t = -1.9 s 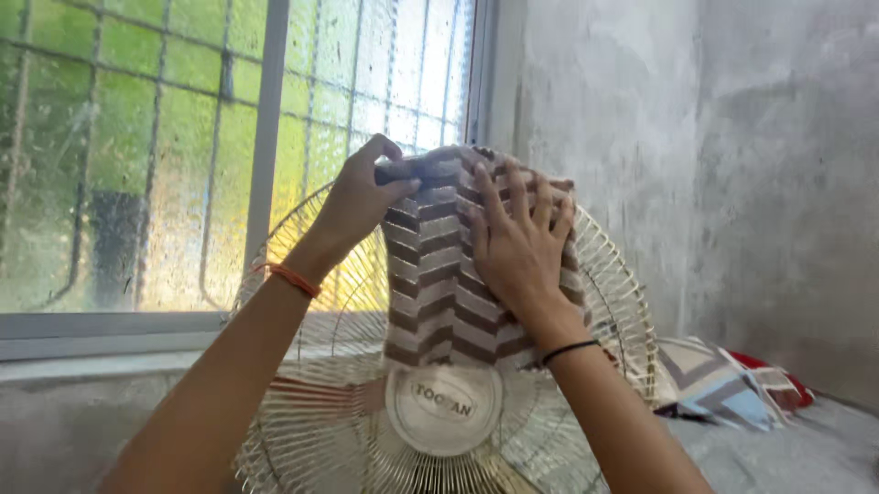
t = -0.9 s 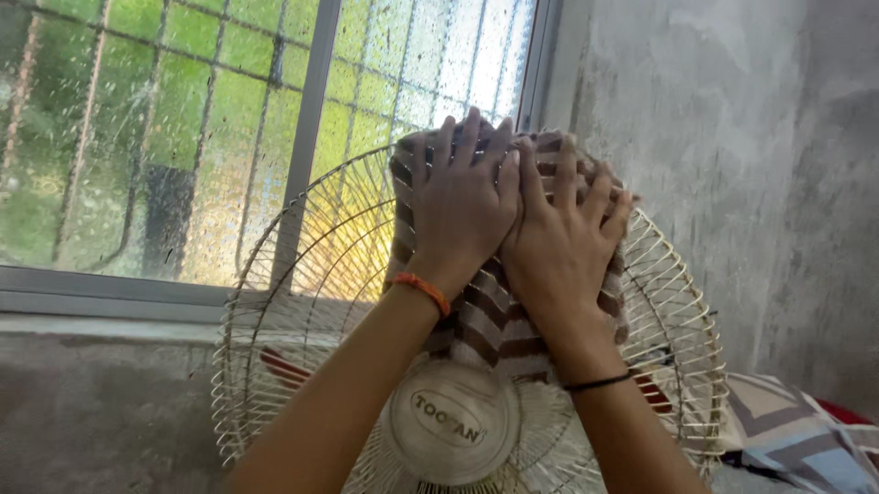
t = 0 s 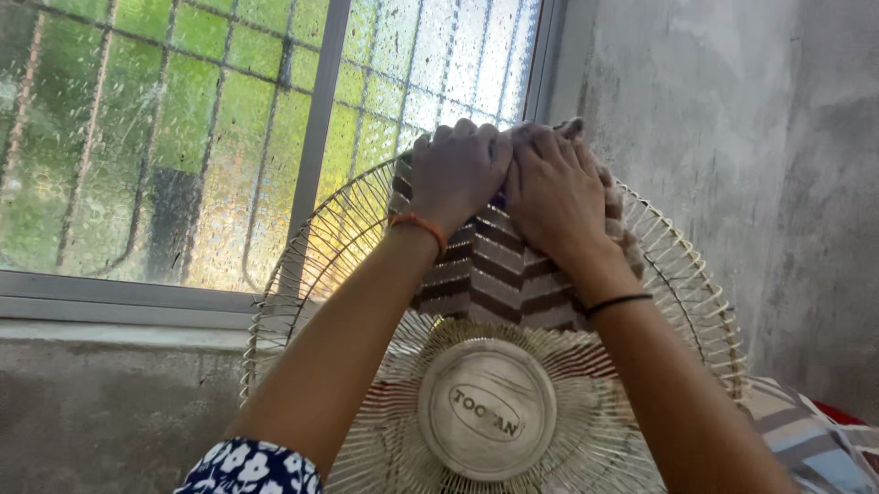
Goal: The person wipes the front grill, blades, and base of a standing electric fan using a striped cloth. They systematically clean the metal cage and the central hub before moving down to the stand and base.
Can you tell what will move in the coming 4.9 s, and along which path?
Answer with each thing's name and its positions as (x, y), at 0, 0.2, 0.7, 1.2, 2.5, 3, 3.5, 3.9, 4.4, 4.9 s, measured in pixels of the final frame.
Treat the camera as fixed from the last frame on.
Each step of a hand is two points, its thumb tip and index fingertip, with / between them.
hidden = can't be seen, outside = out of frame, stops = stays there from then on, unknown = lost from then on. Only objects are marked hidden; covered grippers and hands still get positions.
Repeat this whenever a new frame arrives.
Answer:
brown and white striped cloth: (511, 231) (514, 221) (497, 276) (559, 250) (537, 300) (483, 164) (477, 150) (469, 227) (488, 395) (495, 412)
left hand: (502, 138)/(487, 141) (500, 106)/(478, 139) (478, 231)/(474, 189) (592, 206)/(591, 167) (562, 274)/(549, 219) (462, 100)/(445, 114) (440, 87)/(425, 109) (477, 241)/(480, 186) (485, 483)/(463, 404) (518, 424)/(496, 352)
right hand: (511, 159)/(518, 143) (511, 131)/(519, 164) (494, 242)/(511, 190) (596, 213)/(629, 174) (563, 283)/(599, 236) (475, 101)/(483, 128) (480, 93)/(493, 111) (487, 244)/(504, 193) (535, 476)/(538, 416) (544, 414)/(563, 359)

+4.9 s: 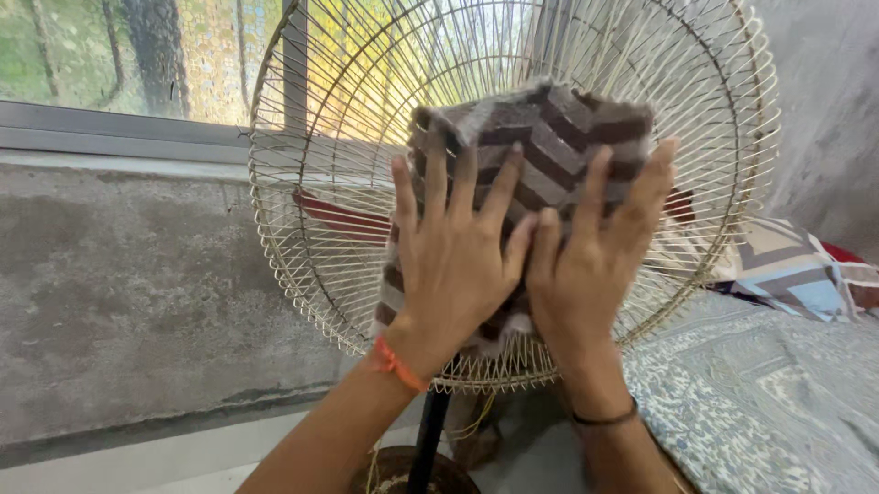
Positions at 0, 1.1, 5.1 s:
brown and white striped cloth: (515, 209) (517, 241) (366, 162)
left hand: (538, 219)/(524, 144) (528, 256)/(518, 209) (329, 117)/(309, 98)
right hand: (565, 212)/(596, 161) (536, 260)/(568, 219) (388, 114)/(401, 116)

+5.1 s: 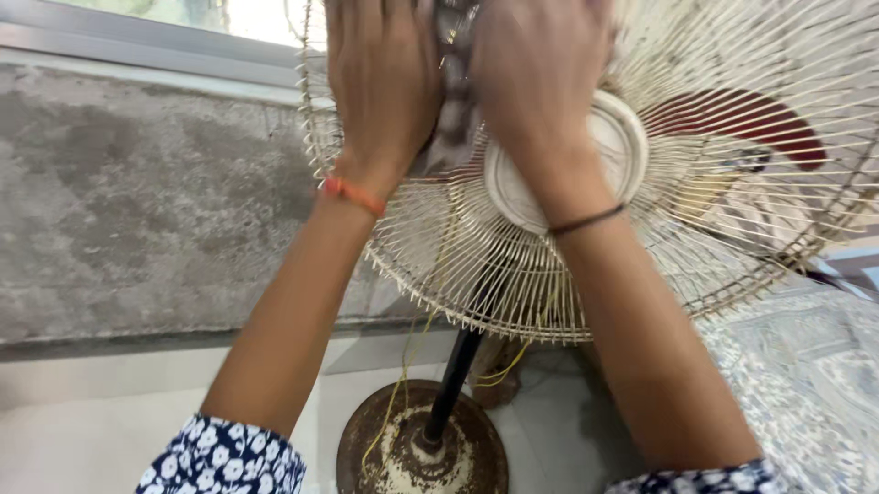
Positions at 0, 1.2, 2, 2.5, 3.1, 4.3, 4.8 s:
brown and white striped cloth: (460, 69) (539, 302) (544, 298) (567, 202) (580, 213) (633, 42) (749, 53)
left hand: (428, 8)/outside (535, 308)/(521, 266) (536, 284)/(520, 253) (602, 191)/(575, 134) (578, 203)/(562, 156) outside (776, 31)/outside
right hand: (496, 8)/(507, 13) (595, 312)/(596, 293) (618, 301)/(608, 306) (617, 196)/(642, 164) (594, 209)/(614, 176) outside (799, 24)/outside

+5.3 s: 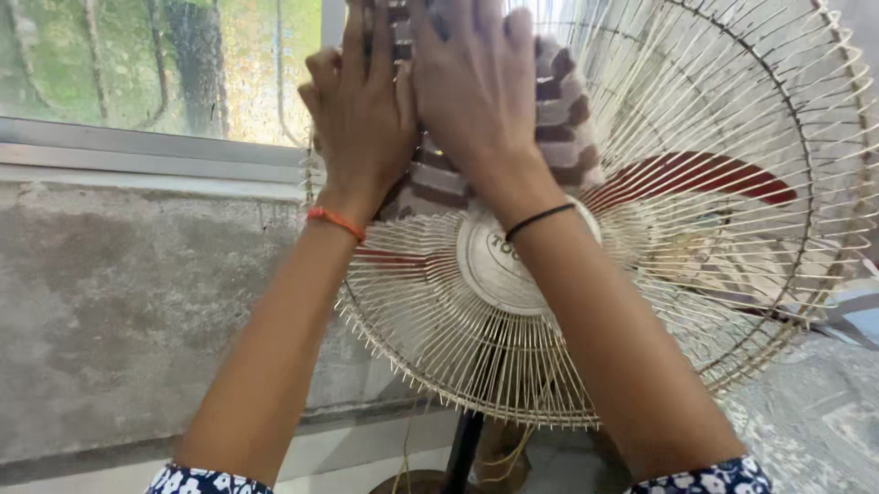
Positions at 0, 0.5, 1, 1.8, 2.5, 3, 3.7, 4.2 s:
brown and white striped cloth: (460, 103) (485, 171) (399, 319) (735, 171) (660, 370) (683, 318) (732, 314) (656, 382)
left hand: (407, 76)/(381, 11) (469, 163)/(431, 94) (388, 331)/(352, 289) (812, 175)/(791, 105) (666, 402)/(661, 335) (695, 324)/(724, 283) (743, 308)/(780, 262) (649, 412)/(681, 383)

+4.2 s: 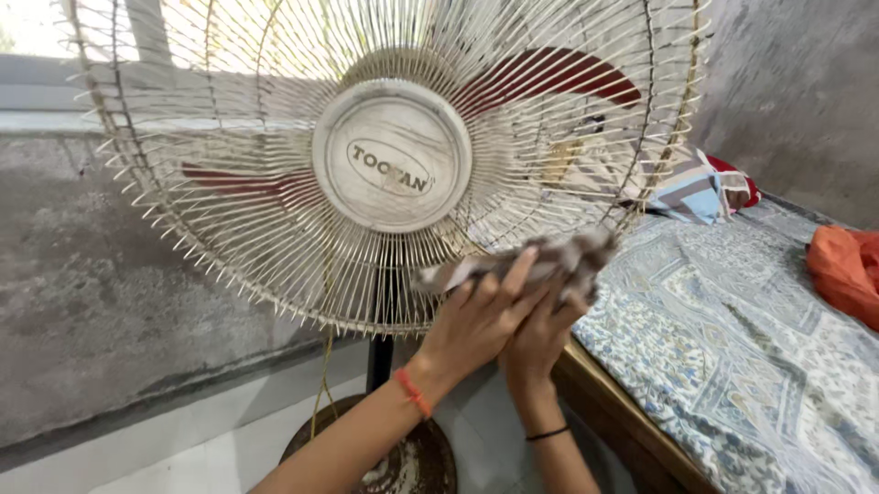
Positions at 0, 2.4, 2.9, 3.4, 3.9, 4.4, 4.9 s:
brown and white striped cloth: (529, 274) outside (424, 213) (404, 150) (440, 191) (363, 240) (373, 193)
right hand: (523, 291)/(568, 267) outside (450, 233)/(476, 178) (399, 169)/(412, 99) (445, 186)/(473, 147) (401, 263)/(410, 212) (399, 204)/(405, 146)

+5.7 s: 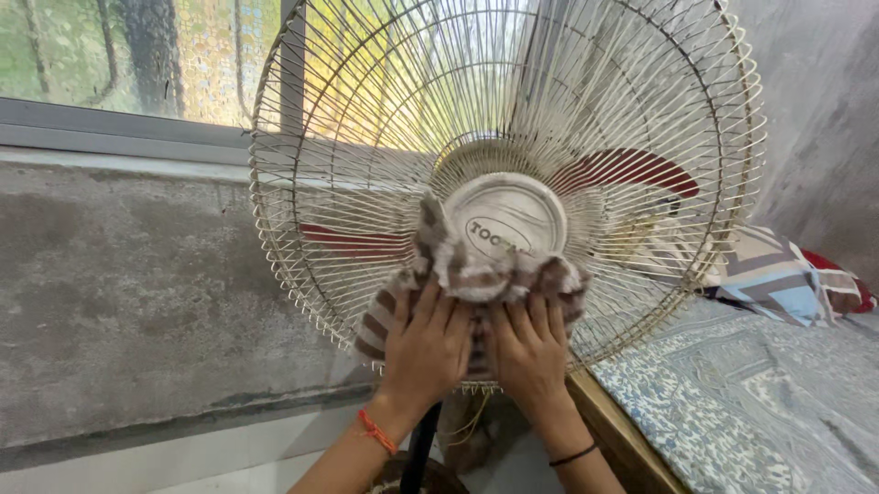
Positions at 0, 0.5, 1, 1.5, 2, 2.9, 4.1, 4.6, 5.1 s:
brown and white striped cloth: (474, 295) (462, 262) (487, 248) (491, 253) (530, 181) (558, 47) (514, 79) (491, 192) (447, 373)
left hand: (474, 321)/(467, 285) (456, 270)/(442, 217) (488, 239)/(472, 176) (507, 235)/(483, 176) (554, 100)/(532, 20) unknown
right hand: (486, 315)/(494, 285) (463, 278)/(463, 236) (491, 267)/(512, 219) (515, 260)/(551, 211) (561, 129)/(589, 63) outside (542, 19)/outside (503, 232)/(522, 179) (467, 407)/(479, 372)

